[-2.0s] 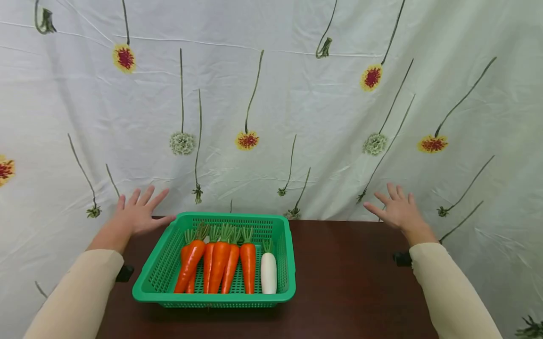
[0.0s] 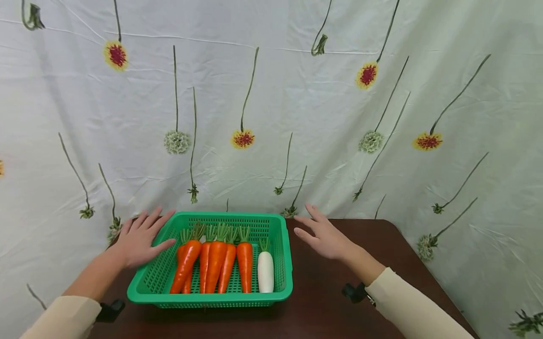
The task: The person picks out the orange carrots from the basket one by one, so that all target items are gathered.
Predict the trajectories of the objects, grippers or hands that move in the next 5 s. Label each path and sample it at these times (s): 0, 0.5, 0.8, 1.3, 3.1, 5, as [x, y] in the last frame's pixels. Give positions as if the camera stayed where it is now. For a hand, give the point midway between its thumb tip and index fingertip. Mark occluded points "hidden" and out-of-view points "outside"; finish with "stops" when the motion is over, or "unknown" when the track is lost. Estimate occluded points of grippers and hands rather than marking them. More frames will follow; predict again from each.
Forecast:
orange carrot: [245, 264] [245, 264] [245, 264] [245, 264] [245, 265] [250, 250]
left hand: [166, 225] [162, 235] [159, 236] [147, 237] unknown
right hand: [284, 224] [261, 240] [253, 242] [244, 240] [230, 242] [237, 229]

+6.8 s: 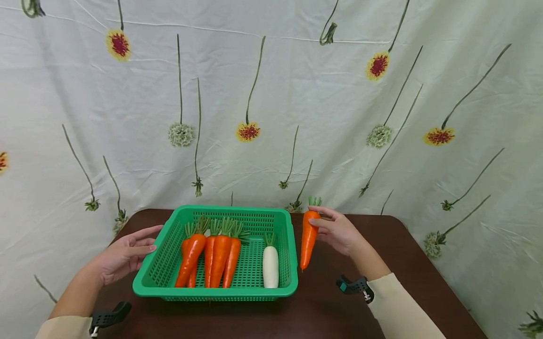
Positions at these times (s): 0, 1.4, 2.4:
orange carrot: [309, 237] [318, 263] [317, 261]
right hand: [298, 213] [306, 243] [304, 243]

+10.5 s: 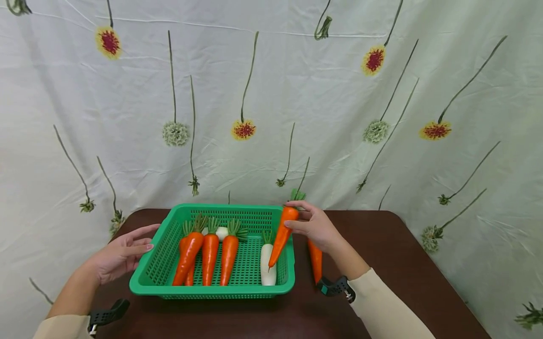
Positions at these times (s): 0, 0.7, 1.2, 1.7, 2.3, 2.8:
orange carrot: [283, 234] [301, 233] [313, 234] [328, 241] [333, 252] [334, 256]
right hand: [274, 213] [296, 212] [308, 213] [317, 221] [320, 232] [319, 237]

